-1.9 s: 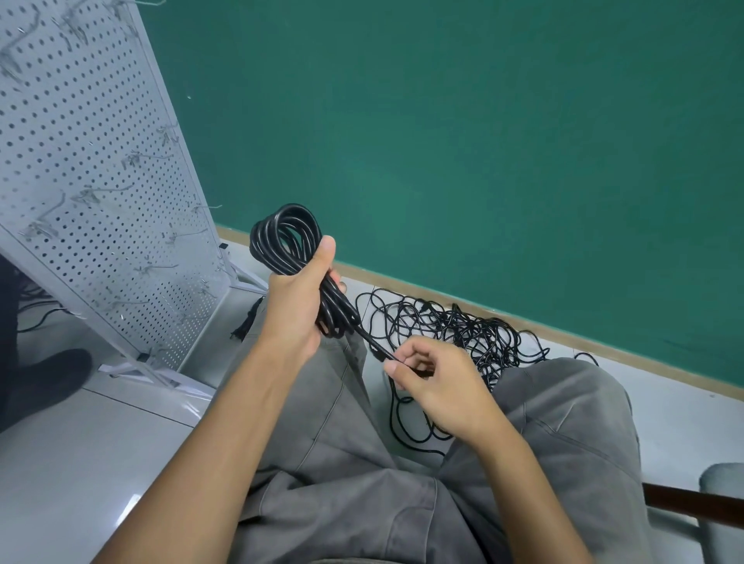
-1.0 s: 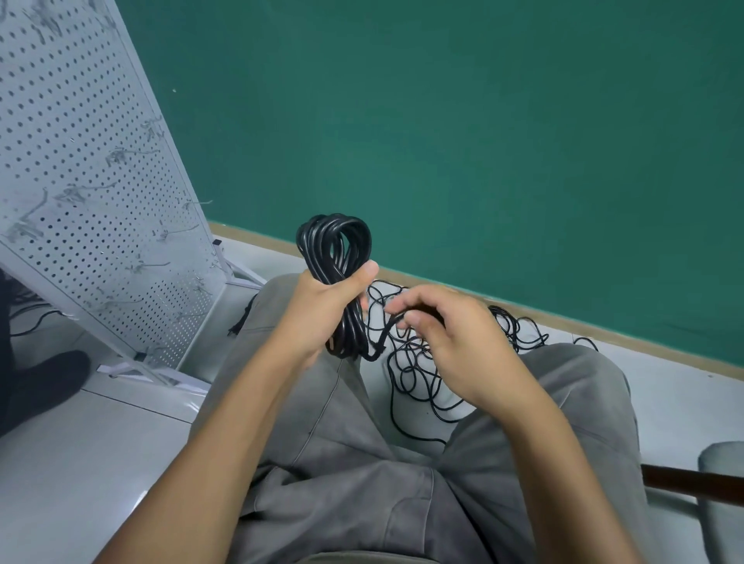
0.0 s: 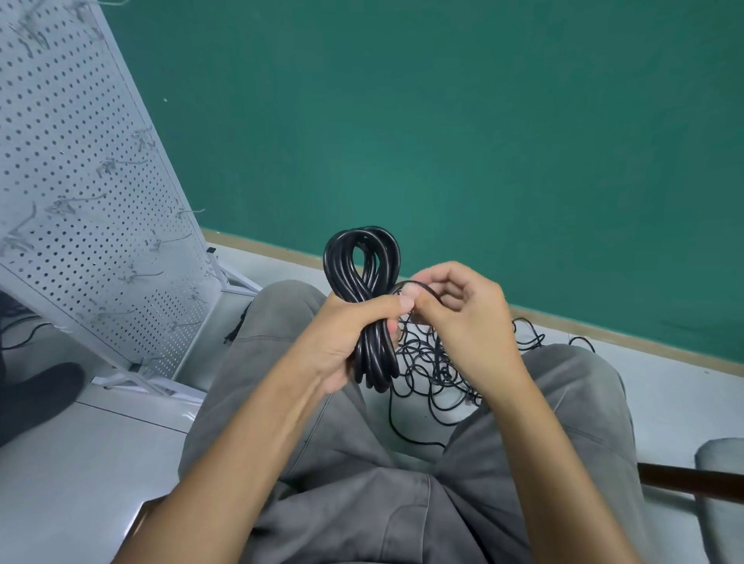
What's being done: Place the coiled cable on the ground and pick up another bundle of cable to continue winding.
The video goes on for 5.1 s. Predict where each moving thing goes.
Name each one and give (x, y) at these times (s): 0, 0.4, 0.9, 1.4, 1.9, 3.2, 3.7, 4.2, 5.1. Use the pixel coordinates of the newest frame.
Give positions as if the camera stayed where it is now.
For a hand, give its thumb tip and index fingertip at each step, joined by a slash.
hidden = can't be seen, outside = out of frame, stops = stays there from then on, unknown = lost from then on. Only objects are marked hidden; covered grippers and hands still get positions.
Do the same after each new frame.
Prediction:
coiled black power cable: (369, 305) (356, 305) (376, 314) (380, 308) (380, 316) (426, 344) (417, 336) (414, 334) (306, 272)
left hand: (416, 307)/(399, 310) (397, 303)/(377, 309) (406, 314)/(411, 308) (416, 301)/(431, 280) (417, 305)/(414, 328) (474, 348)/(451, 328) (462, 338)/(452, 318) (457, 340)/(451, 323) (333, 244)/(332, 267)
right hand: (405, 290)/(412, 289) (440, 311)/(432, 300) (402, 285)/(410, 274) (403, 269)/(414, 269) (382, 260)/(388, 253) (390, 262)/(420, 291) (402, 240)/(395, 261) (404, 220)/(379, 256) (403, 343)/(382, 372)

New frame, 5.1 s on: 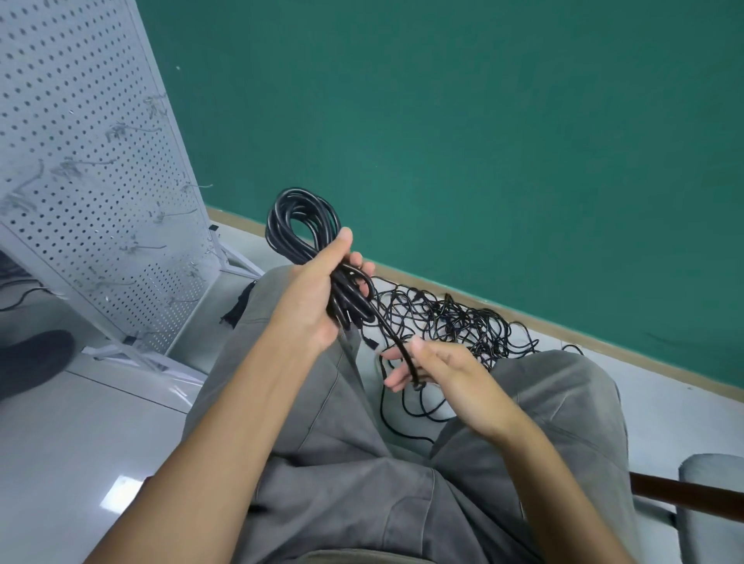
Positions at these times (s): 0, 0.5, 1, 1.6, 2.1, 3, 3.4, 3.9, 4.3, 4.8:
coiled black power cable: (323, 258) (320, 260) (394, 291) (377, 283) (398, 302) (395, 298) (308, 260) (282, 255) (341, 268) (382, 282)
left hand: (353, 231)/(350, 255) (349, 241)/(342, 262) (415, 260)/(421, 304) (417, 283)/(398, 295) (443, 300)/(442, 299) (433, 289)/(438, 292) (326, 226)/(333, 252) (305, 223)/(307, 246) (375, 248)/(376, 273) (392, 243)/(418, 289)
right hand: (414, 338)/(390, 364) (420, 353)/(393, 342) (426, 286)/(453, 281) (427, 330)/(429, 323) (438, 283)/(438, 279) (423, 250)/(447, 233) (398, 332)/(388, 358) (400, 337)/(394, 348) (406, 289)/(379, 281) (408, 263)/(442, 267)

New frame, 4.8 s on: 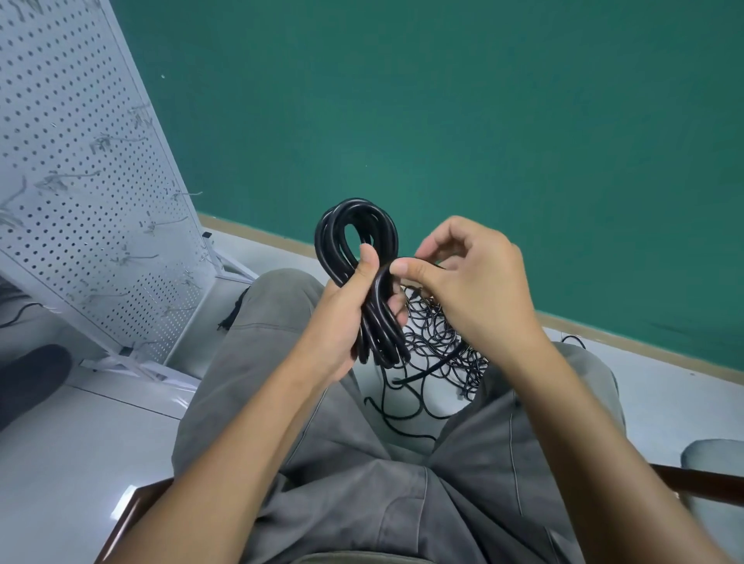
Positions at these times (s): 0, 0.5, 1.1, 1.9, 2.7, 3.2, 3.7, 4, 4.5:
coiled black power cable: (366, 281) (368, 279) (369, 285) (388, 301) (321, 264) (287, 256) (323, 266) (368, 287) (374, 292)
left hand: (373, 242)/(403, 287) (405, 278)/(398, 290) (411, 279)/(397, 301) (436, 310)/(442, 297) (345, 238)/(345, 261) (308, 237)/(309, 252) (358, 252)/(351, 271) (395, 267)/(401, 291) (409, 296)/(410, 306)
right hand: (391, 261)/(425, 264) (417, 255)/(431, 261) (440, 263)/(433, 256) (407, 255)/(420, 259) (414, 300)/(355, 335) (383, 333)/(385, 368) (424, 311)/(401, 300) (405, 286)/(418, 276) (415, 283)/(423, 293)

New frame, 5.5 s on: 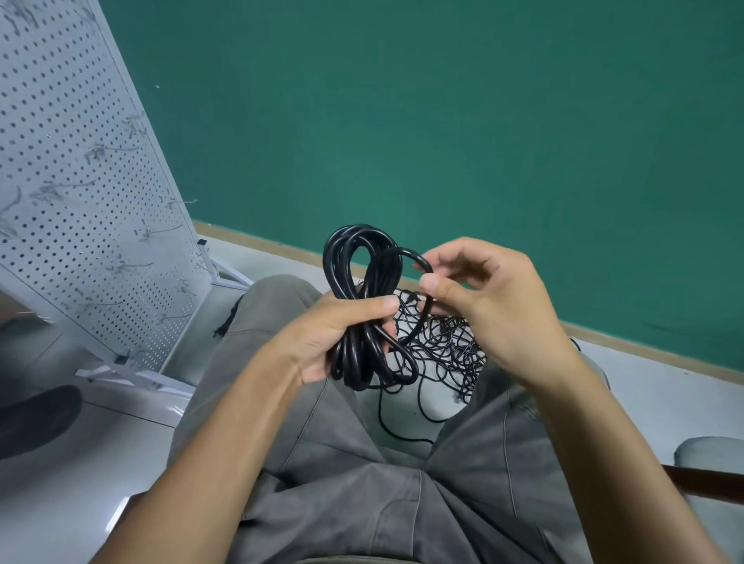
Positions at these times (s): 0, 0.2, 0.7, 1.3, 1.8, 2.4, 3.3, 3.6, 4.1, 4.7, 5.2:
coiled black power cable: (366, 307) (362, 309) (372, 315) (384, 315) (342, 283) (285, 274) (326, 286) (346, 305) (384, 313) (453, 344) (431, 343)
left hand: (403, 309)/(400, 316) (397, 316)/(413, 306) (408, 319)/(411, 325) (421, 312)/(432, 315) (373, 261)/(379, 274) (309, 258)/(310, 267) (352, 269)/(359, 276) (372, 296)/(376, 305) (414, 266)/(423, 310) (514, 359)/(510, 359) (484, 327)/(523, 346)
right hand: (421, 280)/(420, 273) (416, 270)/(416, 260) (400, 254)/(390, 244) (408, 247)/(420, 250) (424, 272)/(373, 318) (388, 357)/(394, 378) (489, 255)/(470, 259) (438, 222)/(429, 228) (459, 155)/(447, 159) (356, 183)/(351, 190) (389, 175)/(352, 274)

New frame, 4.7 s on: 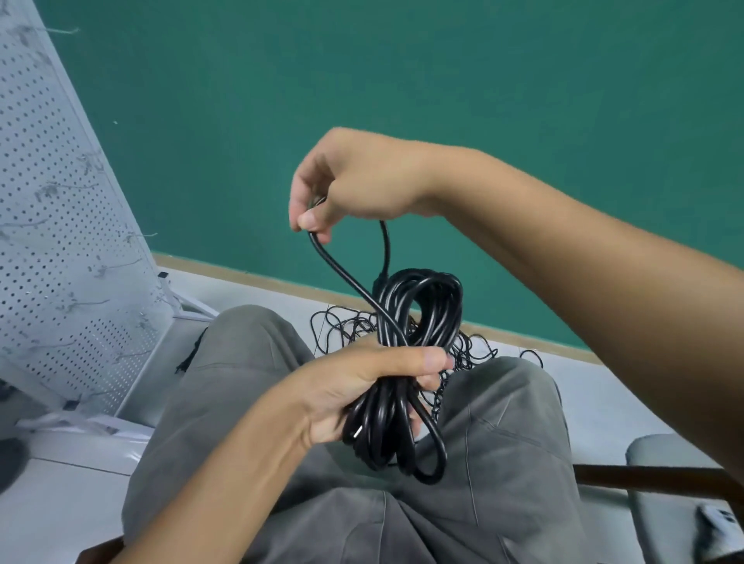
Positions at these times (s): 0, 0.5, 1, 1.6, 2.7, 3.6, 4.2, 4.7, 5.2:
coiled black power cable: (402, 366) (383, 366) (339, 326) (371, 346) (370, 336) (368, 348) (403, 386) (396, 381) (372, 352)
left hand: (447, 377)/(455, 376) (420, 350)/(458, 365) (368, 286)/(416, 309) (396, 319)/(422, 335) (400, 331)/(418, 325) (398, 336)/(390, 337) (442, 381)/(425, 389) (426, 378)/(439, 395) (392, 328)/(412, 348)
right hand: (309, 221)/(305, 228) (340, 213)/(310, 305) (405, 275)/(317, 302) (395, 328)/(370, 316) (392, 320)/(419, 347) (454, 347)/(470, 369) (371, 270)/(366, 292) (343, 202)/(333, 295) (417, 315)/(376, 333)

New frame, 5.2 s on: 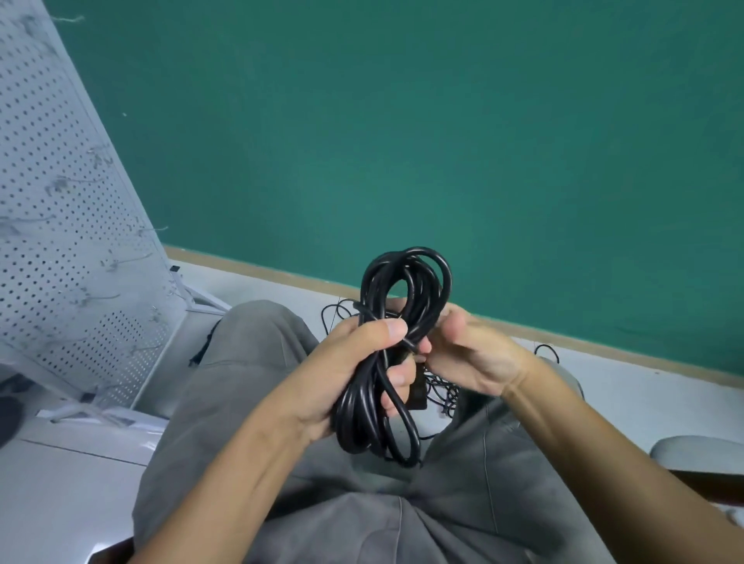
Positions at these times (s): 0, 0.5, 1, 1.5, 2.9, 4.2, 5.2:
coiled black power cable: (387, 355) (391, 350) (375, 338) (367, 341) (384, 360) (390, 364) (370, 352)
left hand: (409, 330)/(429, 351) (422, 321)/(413, 325) (395, 311)/(399, 318) (388, 313)/(385, 300) (381, 314)/(408, 319) (362, 306)/(395, 312) (374, 300)/(382, 307)
right hand: (435, 316)/(390, 333) (403, 326)/(383, 340) (392, 319)/(393, 348) (419, 371)/(408, 344) (411, 337)/(427, 332) (398, 331)/(398, 336) (374, 325)/(369, 309)

